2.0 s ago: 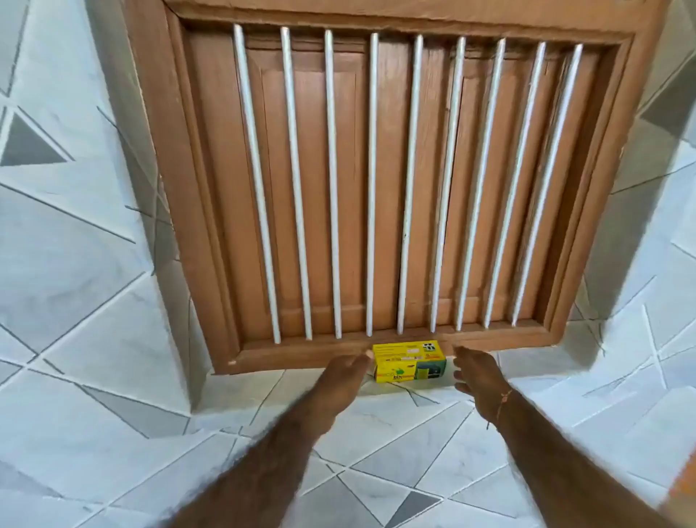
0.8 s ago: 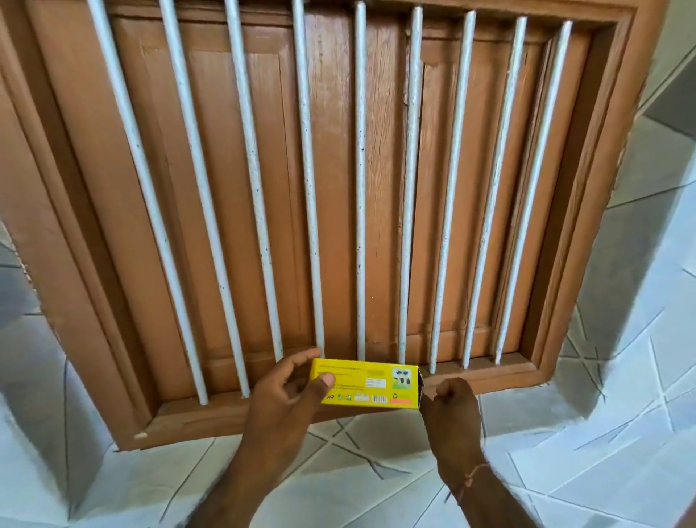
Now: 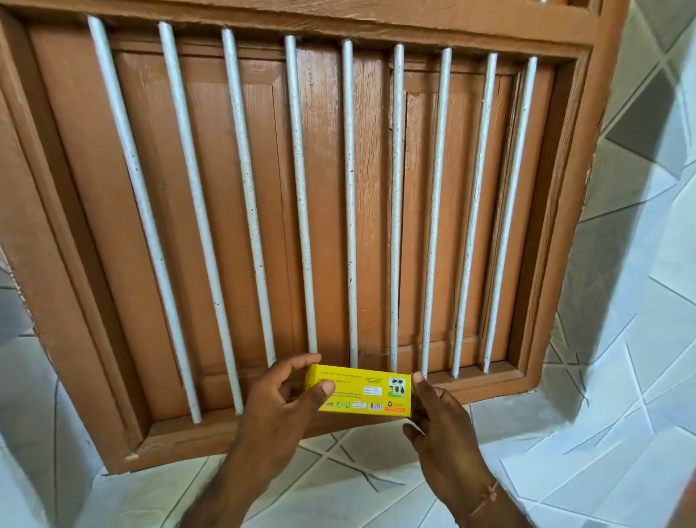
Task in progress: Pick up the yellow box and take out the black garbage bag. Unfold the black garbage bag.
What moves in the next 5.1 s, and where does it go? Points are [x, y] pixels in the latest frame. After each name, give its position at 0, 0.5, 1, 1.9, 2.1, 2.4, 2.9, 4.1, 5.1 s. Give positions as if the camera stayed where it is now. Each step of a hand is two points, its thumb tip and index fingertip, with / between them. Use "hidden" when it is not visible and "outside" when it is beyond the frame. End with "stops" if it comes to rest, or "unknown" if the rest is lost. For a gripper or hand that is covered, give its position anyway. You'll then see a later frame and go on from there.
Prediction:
yellow cardboard box: [359, 392] [342, 377] [351, 392] [307, 444] stops
roll of black garbage bags: hidden hidden hidden [388, 420] [367, 431] [361, 404] [383, 452] outside outside
left hand: [331, 385]/[324, 361] [311, 370]/[301, 352] [348, 378]/[347, 345] [278, 437]/[276, 427] [350, 424]/[335, 386] [363, 416]/[369, 407] [346, 430]/[364, 423] outside outside
right hand: [411, 377]/[402, 390] [396, 384]/[378, 392] [375, 397]/[347, 410] [410, 403]/[410, 385] [378, 406]/[382, 381] [373, 406]/[359, 405] [371, 445]/[356, 426] outside outside

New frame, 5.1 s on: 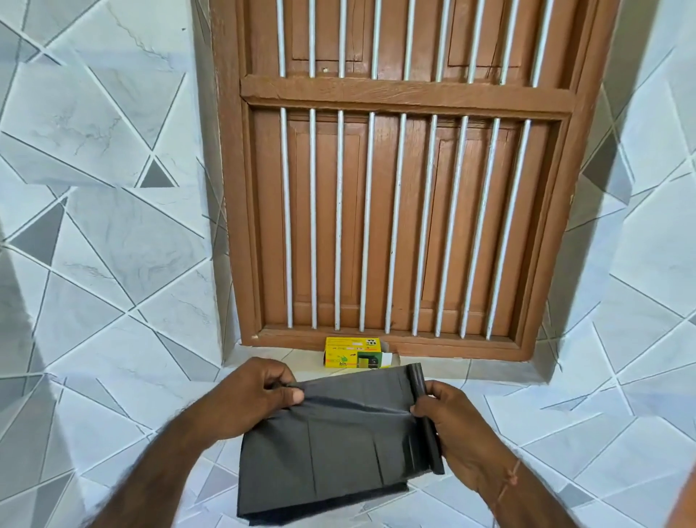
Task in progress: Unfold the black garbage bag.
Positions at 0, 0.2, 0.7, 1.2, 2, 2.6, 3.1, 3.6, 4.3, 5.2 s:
roll of black garbage bags: [426, 419] [418, 414] [433, 404] [441, 417] [431, 412] [431, 423] [420, 423] [413, 411] [419, 395] [367, 395]
black garbage bag: [326, 446] [331, 455] [391, 435] [362, 446] [354, 459] [363, 465] [355, 468] [358, 465] [353, 500] [336, 490]
left hand: [306, 390]/[295, 404] [324, 402]/[309, 413] [378, 402]/[372, 397] [364, 396]/[347, 393] [345, 402]/[345, 400] [372, 386]/[376, 405] [375, 382]/[374, 400] [372, 375]/[372, 395] [385, 452]/[366, 410] [356, 424]/[347, 409]
right hand: [414, 409]/[400, 403] [392, 386]/[381, 391] [407, 390]/[403, 392] [410, 375]/[403, 387] [403, 363]/[395, 376] [392, 380]/[389, 380] [385, 377]/[379, 379] [384, 372]/[377, 377] [440, 345]/[418, 349] [386, 363]/[384, 362]

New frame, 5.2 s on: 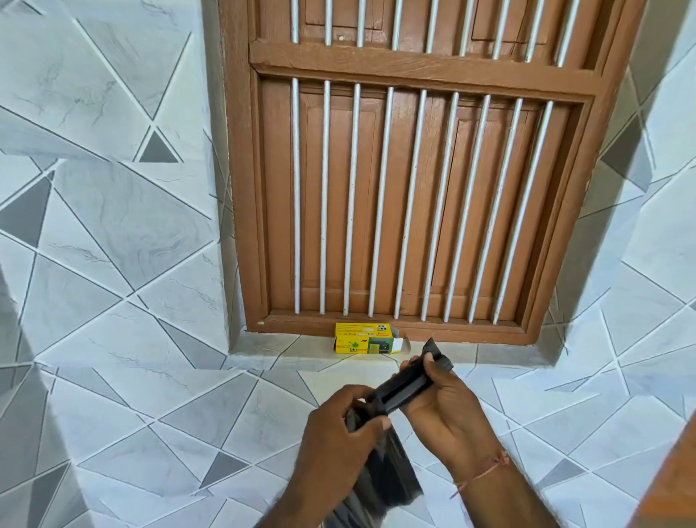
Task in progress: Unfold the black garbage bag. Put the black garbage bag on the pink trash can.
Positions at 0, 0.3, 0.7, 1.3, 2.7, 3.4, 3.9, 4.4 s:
yellow cardboard box: [363, 339] [363, 339] [363, 339] [378, 334] [371, 316] [387, 317] [390, 313] [400, 336]
roll of black garbage bags: [402, 384] [382, 379] [453, 344] [415, 321] hidden hidden hidden hidden
black garbage bag: [378, 481] [351, 461] [332, 430] [343, 375] [356, 364] [366, 364] [363, 370] [334, 351]
left hand: [393, 414]/[383, 398] [356, 390]/[361, 406] [364, 363]/[349, 369] [377, 337]/[377, 314] [380, 335]/[367, 302] [395, 332]/[386, 296] [401, 326]/[387, 295] [334, 301]/[336, 306]
right hand: [419, 351]/[417, 350] [394, 374]/[394, 364] [456, 338]/[459, 337] [420, 314]/[432, 309] [403, 322]/[412, 296] [407, 316]/[406, 311] [400, 319]/[402, 310] [423, 333]/[425, 335]

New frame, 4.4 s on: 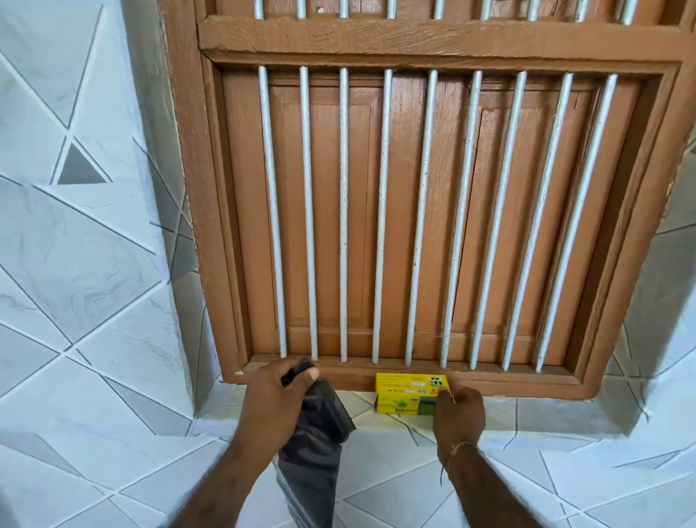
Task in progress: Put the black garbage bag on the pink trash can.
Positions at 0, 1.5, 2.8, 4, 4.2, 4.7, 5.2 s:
black garbage bag: [313, 441] outside hidden hidden hidden hidden hidden
left hand: [316, 363]/[318, 371] outside unknown
right hand: [442, 389]/[445, 391] outside unknown

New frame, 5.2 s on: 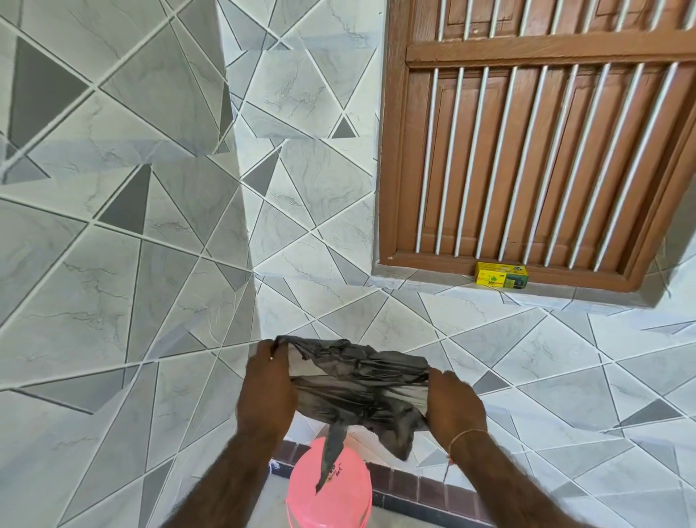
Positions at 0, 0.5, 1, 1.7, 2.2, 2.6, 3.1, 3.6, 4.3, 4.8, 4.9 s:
black garbage bag: [357, 394] [355, 407] [364, 418] [365, 377] [364, 405] [365, 387] [361, 455] [375, 422] [358, 458] [297, 400] [294, 405]
left hand: [285, 375]/[289, 350] [250, 363]/[254, 369] [271, 413]/[268, 399] [271, 382]/[254, 359] [272, 385]/[278, 385] [268, 376]/[265, 333] [266, 443]/[275, 406] [279, 403]/[278, 360] [270, 470]/[266, 442] [220, 440]/[229, 418] [214, 433]/[221, 412]
right hand: [424, 403]/[425, 377] [422, 411]/[434, 402] [467, 402]/[467, 386] [457, 391]/[462, 362] [451, 385]/[449, 374] [456, 388]/[451, 353] [453, 456]/[448, 430] [455, 397]/[454, 379] [430, 426]/[427, 411] [374, 427]/[369, 410] [369, 424]/[366, 409]

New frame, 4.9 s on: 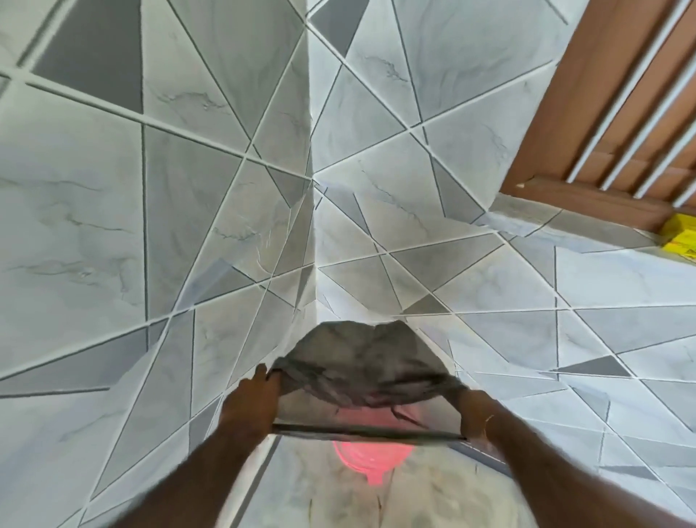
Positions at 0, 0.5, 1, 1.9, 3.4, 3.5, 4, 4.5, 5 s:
black garbage bag: [367, 381] [361, 362] [351, 384] [362, 407] [375, 395] [376, 393] [370, 408] [372, 418] [372, 436]
left hand: [267, 405]/[275, 375] [285, 372]/[272, 334] [289, 389]/[274, 364] [311, 400]/[314, 366] [352, 395]/[348, 372] [351, 391]/[345, 368] [355, 415]/[351, 387] [338, 426]/[335, 403] [334, 439]/[327, 422]
right hand: [466, 426]/[457, 397] [440, 355]/[439, 338] [410, 397]/[415, 373] [407, 393]/[404, 380] [402, 393]/[406, 382] [407, 396]/[412, 387] [383, 403]/[387, 403] [399, 422]/[411, 410] [408, 450]/[423, 437]

